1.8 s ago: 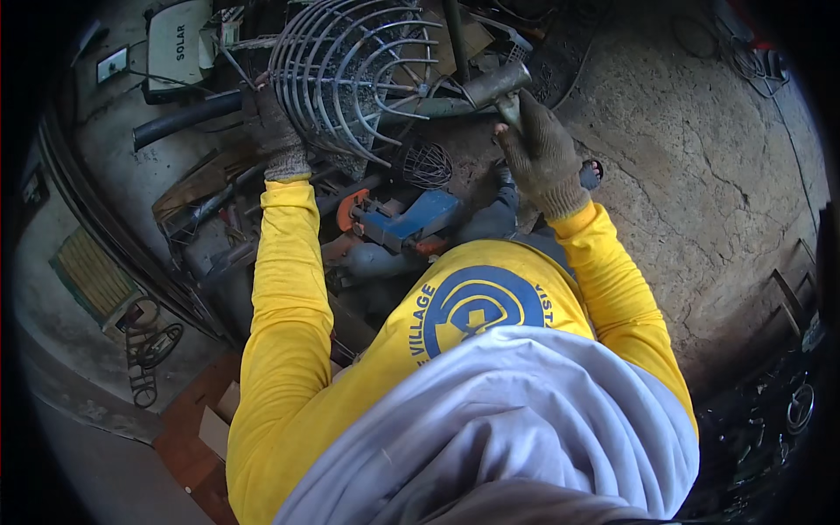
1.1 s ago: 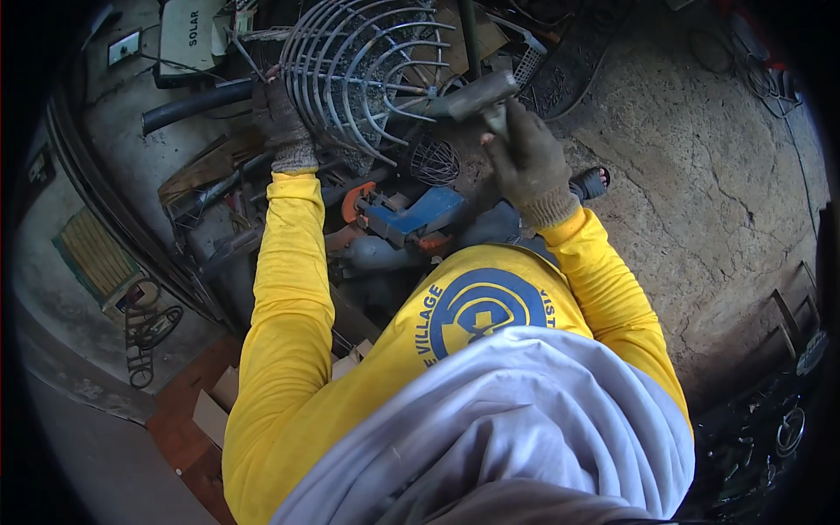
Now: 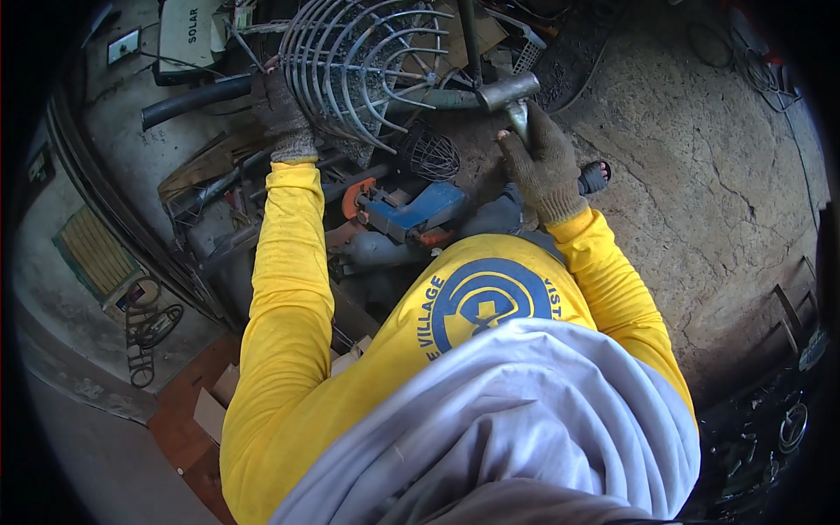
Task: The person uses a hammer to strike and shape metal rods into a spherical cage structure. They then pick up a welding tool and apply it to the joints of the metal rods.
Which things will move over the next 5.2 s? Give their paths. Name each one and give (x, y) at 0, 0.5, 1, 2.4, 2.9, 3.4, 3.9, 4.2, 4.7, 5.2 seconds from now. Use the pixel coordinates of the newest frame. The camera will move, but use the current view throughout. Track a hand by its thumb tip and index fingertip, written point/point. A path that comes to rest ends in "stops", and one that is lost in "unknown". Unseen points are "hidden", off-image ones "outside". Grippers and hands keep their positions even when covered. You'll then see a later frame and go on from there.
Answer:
metal hammer: (512, 100) (454, 183) (425, 156) (370, 162) (349, 162) (356, 168) (390, 132) (322, 217) (372, 153) (413, 131)
large rounded metal rod cage: (361, 64) (374, 55) (376, 58) (372, 59) (368, 59) (375, 51) (376, 48) (376, 52) (367, 61) (377, 50)
left hand: (268, 71)/(276, 59) (285, 50)/(292, 45) (289, 47)/(299, 40) (284, 49)/(299, 39) (281, 55)/(295, 41) (287, 49)/(298, 36) (284, 48)/(297, 36) (284, 46)/(298, 33) (281, 49)/(298, 39) (286, 44)/(302, 37)
right hand: (502, 135)/(521, 103) (453, 196)/(468, 149) (423, 185)/(438, 154) (372, 194)/(391, 161) (354, 195)/(380, 172) (361, 200)/(381, 172) (393, 164)/(420, 153) (351, 217)/(357, 182) (369, 194)/(384, 166) (408, 165)/(435, 151)

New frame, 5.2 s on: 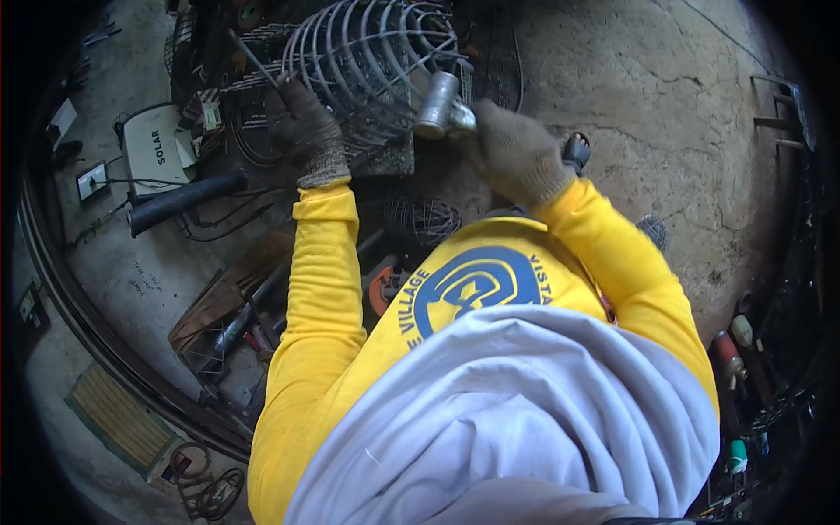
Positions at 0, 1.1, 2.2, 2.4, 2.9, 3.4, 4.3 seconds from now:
metal hammer: (445, 109) (458, 129) (434, 139) (401, 217) (406, 210) (441, 164) (424, 171)
right hand: (456, 142)/(473, 121) (473, 154)/(479, 129) (444, 172)/(464, 140) (432, 232)/(428, 181) (433, 223)/(426, 176) (457, 187)/(464, 157) (443, 200)/(451, 162)

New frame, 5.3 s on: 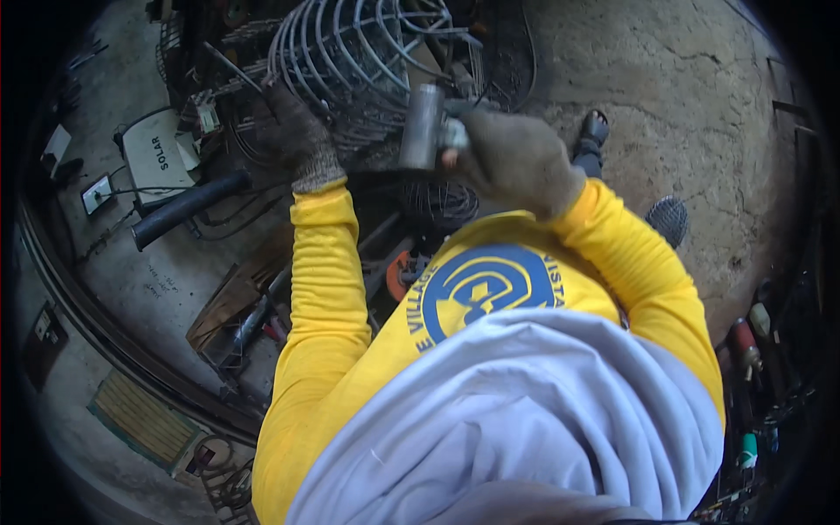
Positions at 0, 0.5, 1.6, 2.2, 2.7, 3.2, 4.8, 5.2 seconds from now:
metal hammer: (430, 130) (418, 187) (447, 117) (465, 131) (556, 113) (589, 43) (539, 45) (520, 10)
large rounded metal rod cage: (357, 63) (359, 60) (356, 53) (354, 51) (361, 45) (358, 47) (350, 51) (346, 58)
left hand: (272, 80)/(280, 74) (266, 77)/(275, 69) (278, 65)/(268, 61) (266, 66)/(271, 62) (271, 59)/(279, 58) (259, 62)/(259, 60) (257, 76)/(261, 76) (254, 88)/(252, 86)
right hand: (448, 163)/(467, 138) (436, 204)/(456, 163) (471, 133)/(486, 101) (479, 154)/(490, 125) (560, 137)/(575, 126) (600, 63)/(605, 59) (547, 70)/(558, 64) (541, 26)/(532, 31)

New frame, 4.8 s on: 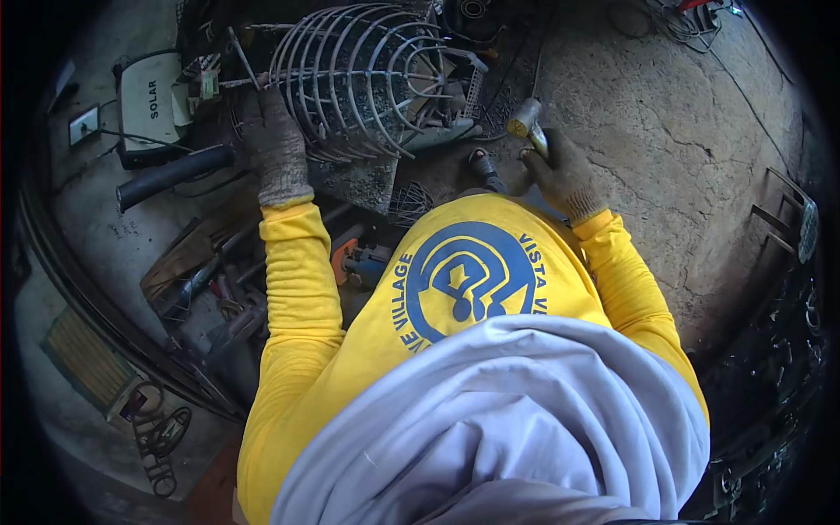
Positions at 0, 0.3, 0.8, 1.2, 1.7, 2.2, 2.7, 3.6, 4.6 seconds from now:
metal hammer: (529, 123) (525, 94) (494, 73) (473, 98) (472, 105) (470, 105) (466, 104) (555, 97) (610, 97)
large rounded metal rod cage: (358, 80) (352, 82) (352, 92) (352, 93) (352, 96) (353, 94) (351, 94) (352, 93) (359, 83)
left hand: (267, 83)/(269, 77) (261, 91)/(258, 84) (259, 98)/(258, 88) (259, 99)/(258, 91) (259, 100)/(258, 94) (260, 98)/(257, 93) (258, 100)/(255, 95) (256, 96)/(256, 92) (252, 121)/(269, 104)
right hand: (525, 150)/(539, 144) (536, 119)/(527, 114) (504, 90)/(487, 96) (493, 104)/(479, 111) (490, 110)/(478, 121) (487, 114)/(476, 124) (485, 108)/(474, 121) (557, 112)/(548, 116) (606, 111)/(600, 113)

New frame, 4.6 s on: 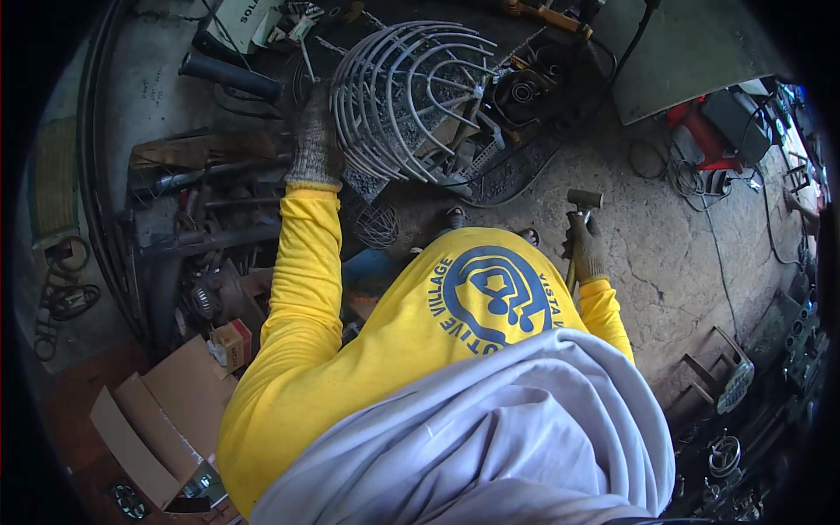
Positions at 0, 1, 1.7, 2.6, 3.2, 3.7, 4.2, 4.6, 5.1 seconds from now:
metal hammer: (584, 205) (564, 223) (526, 233) (518, 213) (482, 224) (431, 244) (411, 226) (416, 226) (410, 227)
large rounded metal rod cage: (408, 101) (372, 132) (344, 175) (348, 176) (344, 184) (348, 180) (350, 169) (351, 167) (351, 161)
left hand: (326, 79)/(341, 76) (288, 157)/(300, 151) (306, 204)/(291, 184) (284, 155)/(289, 150) (295, 163)/(277, 160) (317, 154)/(269, 147) (306, 153)/(311, 124) (321, 134)/(286, 114) (326, 142)/(317, 111)
right hand: (575, 213)/(570, 214) (552, 233)/(552, 238) (509, 256)/(521, 244) (504, 245)/(518, 225) (482, 253)/(488, 225) (443, 262)/(440, 223) (430, 253)/(431, 214) stops

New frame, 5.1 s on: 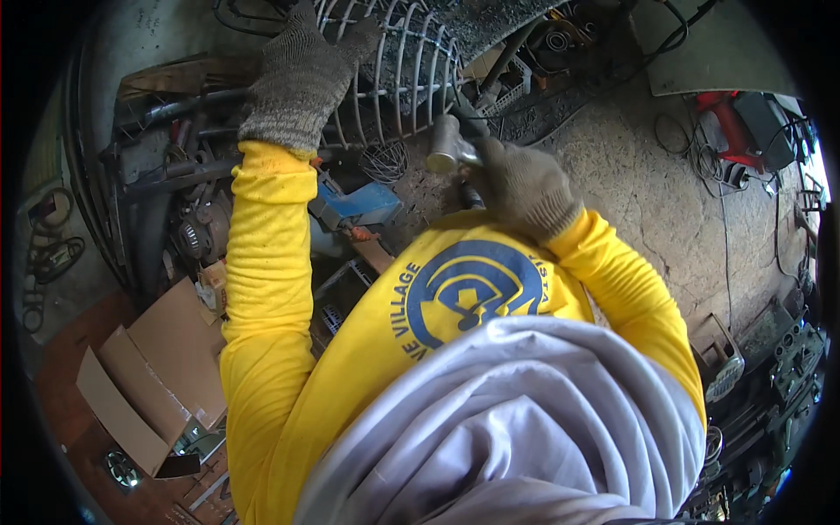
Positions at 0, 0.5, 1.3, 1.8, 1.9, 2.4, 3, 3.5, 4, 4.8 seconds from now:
metal hammer: (451, 147) (450, 147) (430, 213) (467, 154) (486, 152) (512, 121) (531, 125) (509, 133) (517, 120) (503, 112)
large rounded metal rod cage: (381, 68) (379, 68) (372, 74) (371, 85) (371, 87) (375, 92) (381, 85) stops
left hand: (354, 43)/(345, 10) (369, 30)/(296, 13) (345, 43)/(288, 22) (336, 57)/(279, 59) (332, 71)/(280, 72) (337, 98)/(295, 95) (323, 79)/(314, 86) (327, 87)/(318, 89) (327, 85)/(315, 90) (316, 85)/(312, 89)
right hand: (472, 175)/(472, 138) (470, 171)/(476, 139) (446, 203)/(452, 157) (480, 179)/(492, 159) (497, 176)/(506, 163) (511, 147)/(505, 146) (526, 145)/(516, 144) (512, 148)/(497, 150) (521, 133)/(500, 141) (511, 125)/(493, 143)

